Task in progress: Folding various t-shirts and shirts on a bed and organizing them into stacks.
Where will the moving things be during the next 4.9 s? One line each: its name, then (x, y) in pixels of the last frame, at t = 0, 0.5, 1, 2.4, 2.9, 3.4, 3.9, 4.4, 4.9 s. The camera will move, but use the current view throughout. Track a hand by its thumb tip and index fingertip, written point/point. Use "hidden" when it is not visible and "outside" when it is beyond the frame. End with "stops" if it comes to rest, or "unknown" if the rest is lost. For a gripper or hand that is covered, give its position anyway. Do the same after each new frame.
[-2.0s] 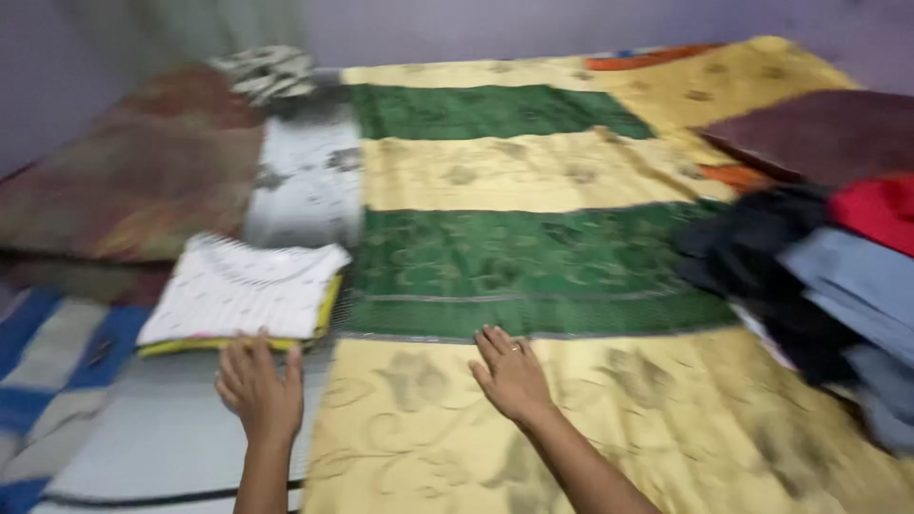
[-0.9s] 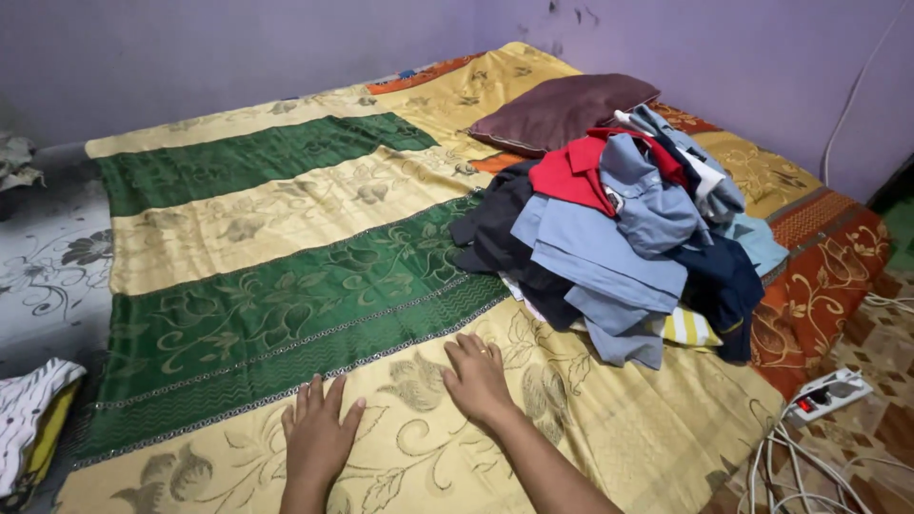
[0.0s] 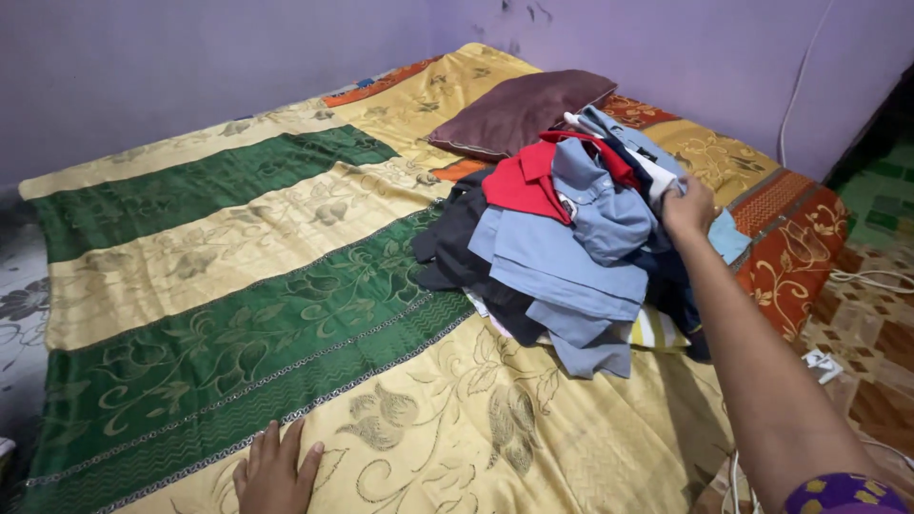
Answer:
light blue t-shirt: (650, 153) (623, 144) (346, 433) hidden hidden hidden outside outside outside
left hand: (319, 446)/(294, 418) (320, 442)/(296, 414) (317, 430)/(302, 385) unknown
right hand: (675, 187)/(685, 178) (633, 165)/(633, 165) (388, 281)/(369, 273) (190, 478)/(197, 428) (205, 434)/(137, 306) unknown

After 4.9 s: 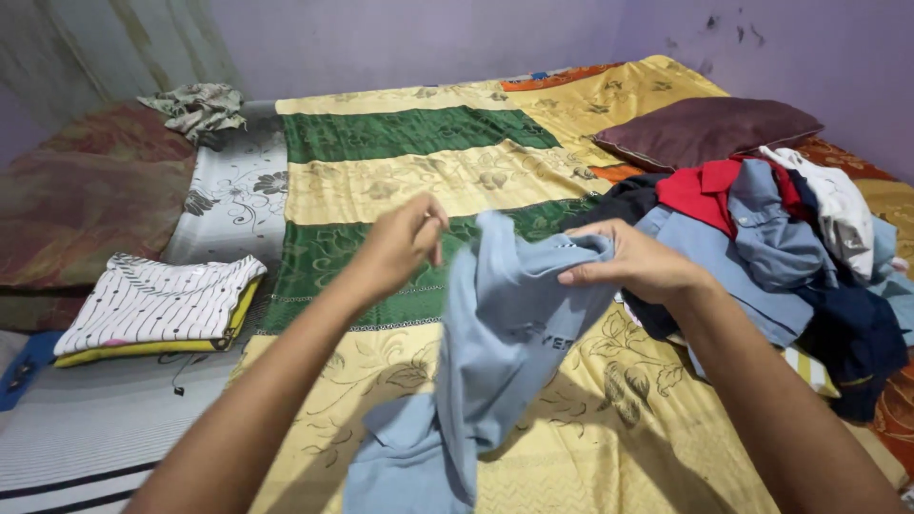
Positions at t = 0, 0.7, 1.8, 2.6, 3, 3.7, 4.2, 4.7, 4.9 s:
light blue t-shirt: (486, 350) (479, 340) (558, 162) (486, 339) (493, 339) (487, 342) (475, 340) (410, 348) (424, 349)
left hand: (441, 230)/(449, 222) (475, 281)/(486, 255) (407, 114)/(415, 87) (402, 369)/(395, 357) (462, 398)/(454, 368) (461, 401)/(454, 373) (400, 373)/(384, 349) (273, 378)/(248, 361) (387, 372)/(356, 347)
right hand: (564, 283)/(552, 269) (573, 257)/(558, 226) (636, 152)/(652, 130) (528, 405)/(506, 369) (548, 352)/(548, 329) (545, 355)/(545, 337) (536, 361)/(523, 322) (509, 392)/(508, 374) (526, 397)/(527, 385)

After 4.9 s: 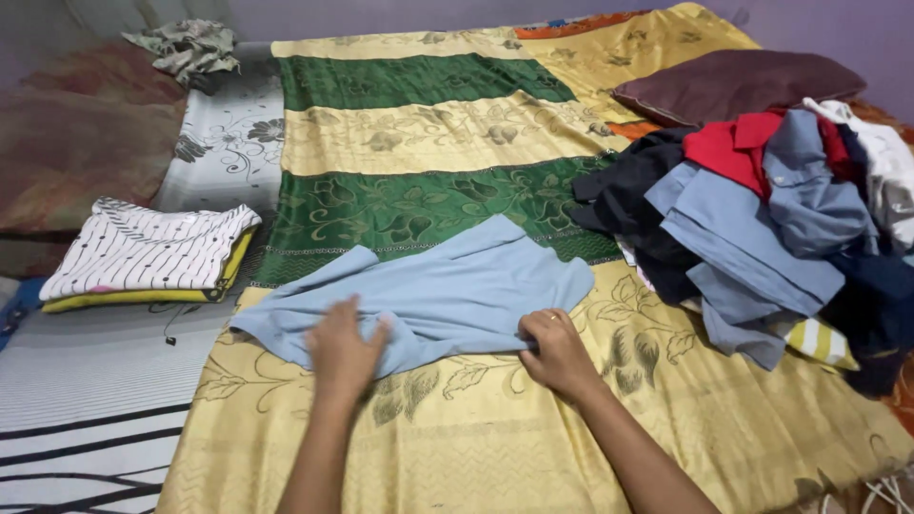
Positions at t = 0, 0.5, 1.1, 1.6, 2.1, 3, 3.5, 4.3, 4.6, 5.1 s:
light blue t-shirt: (426, 300) (428, 294) (422, 319) (418, 310) (421, 306) (395, 274) (433, 238) (418, 243) (424, 282) (431, 291)
left hand: (388, 322)/(355, 296) (381, 335)/(373, 315) (399, 377)/(394, 376) (395, 360)/(394, 363) (402, 391)/(388, 362) (157, 322)/(136, 292) (214, 131)/(198, 113) (243, 311)/(256, 285) (267, 409)/(287, 393) (276, 409)/(286, 414)
right hand: (527, 350)/(529, 338) (541, 343)/(539, 329) (617, 394)/(625, 377) outside (821, 418)/(822, 379) (652, 250)/(626, 221) (609, 134)/(608, 132) (602, 272)/(593, 257) (612, 346)/(581, 326) (628, 354)/(600, 336)

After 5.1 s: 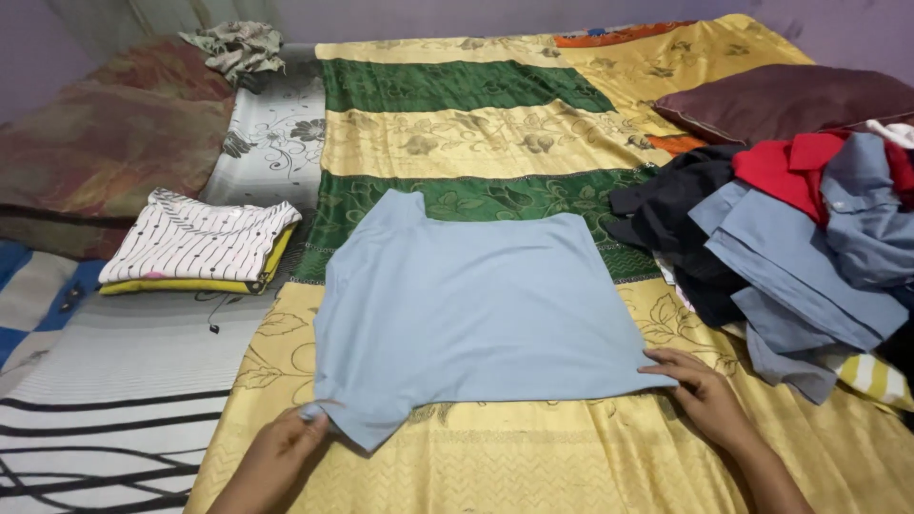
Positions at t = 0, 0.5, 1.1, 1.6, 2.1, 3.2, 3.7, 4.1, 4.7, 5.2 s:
light blue t-shirt: (471, 310) (470, 285) (470, 278) (462, 290) (463, 294) (459, 289) (463, 291) (459, 287) (460, 293) (460, 294)
left hand: (314, 418)/(323, 424) (313, 281)/(333, 296) (359, 325)/(328, 308) (316, 330)/(304, 336) (320, 338)/(303, 341) (308, 314)/(299, 326) (402, 335)/(377, 306) (410, 308)/(391, 286) (406, 267)/(405, 255) (389, 245)/(378, 234)
right hand: (675, 388)/(645, 367) (650, 314)/(639, 315) (629, 315)/(632, 305) (632, 322)/(637, 306) (625, 328)/(639, 308) (621, 333)/(617, 297) (566, 341)/(568, 307) (539, 306)/(548, 290) (502, 275)/(502, 254) (552, 240)/(563, 224)

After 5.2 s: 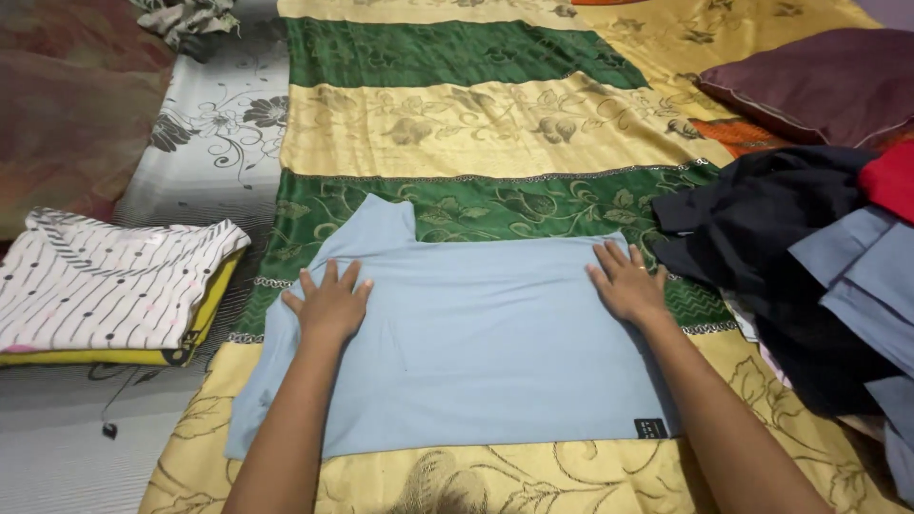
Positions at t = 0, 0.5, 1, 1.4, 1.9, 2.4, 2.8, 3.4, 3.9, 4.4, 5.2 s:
light blue t-shirt: (464, 343) (468, 335) (478, 323) (482, 346) (477, 367) (479, 370) (478, 374) (471, 374) (472, 371) (464, 371) (405, 375)
left hand: (370, 281)/(355, 262) (373, 228)/(350, 196) (370, 220)/(355, 210) (353, 301)/(344, 257) (359, 369)/(354, 331) (358, 382)/(357, 368) (375, 377)/(360, 344) (425, 388)/(407, 341) (597, 356)/(558, 307) (603, 356)/(558, 314) (436, 331)/(467, 321)
right hand: (585, 271)/(596, 245) (602, 237)/(583, 213) (613, 228)/(609, 219) (650, 292)/(648, 285) (655, 328)/(653, 316) (656, 328)/(657, 317) (648, 341)/(644, 309) (645, 333)/(644, 302) (653, 323)/(675, 329) (647, 315)/(655, 314) (459, 320)/(462, 301)

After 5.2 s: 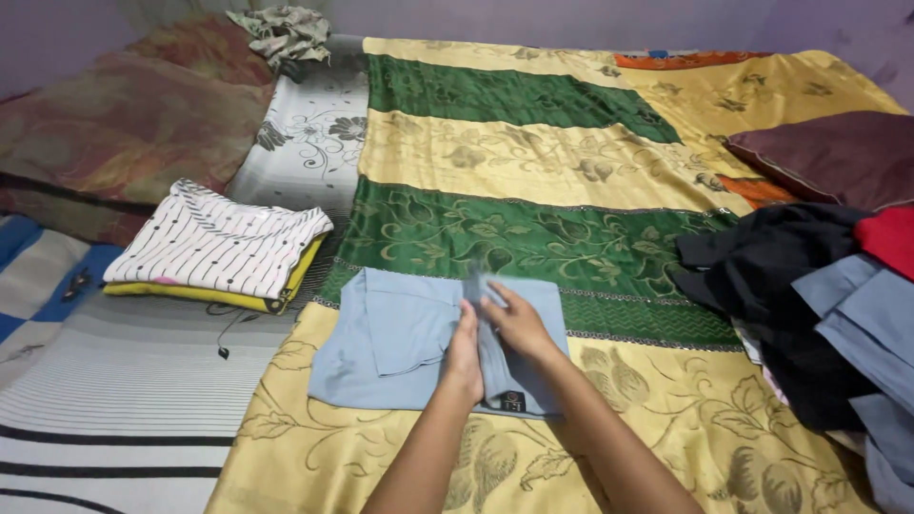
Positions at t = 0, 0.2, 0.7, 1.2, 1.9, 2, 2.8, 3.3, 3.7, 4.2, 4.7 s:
light blue t-shirt: (443, 343) (446, 341) (447, 339) (448, 329) (454, 333) (453, 336) (462, 339) (448, 345) stops
left hand: (473, 308)/(498, 307) (494, 321)/(499, 310) (484, 314)/(475, 295) (568, 391)/(580, 390) (585, 403)/(592, 402) (587, 402)/(597, 400) (404, 360)/(402, 345) (420, 377)/(405, 351) (462, 385)/(452, 347) (487, 403)/(484, 392) (543, 425)/(541, 396)
right hand: (493, 300)/(496, 288) (525, 293)/(521, 282) (558, 285)/(563, 274) (549, 267)/(544, 267) (560, 271)/(561, 275) (560, 272)/(561, 275) (452, 343)/(452, 317) (482, 362)/(490, 329) (493, 368)/(504, 330) (520, 363)/(526, 326) (533, 346)/(535, 318)

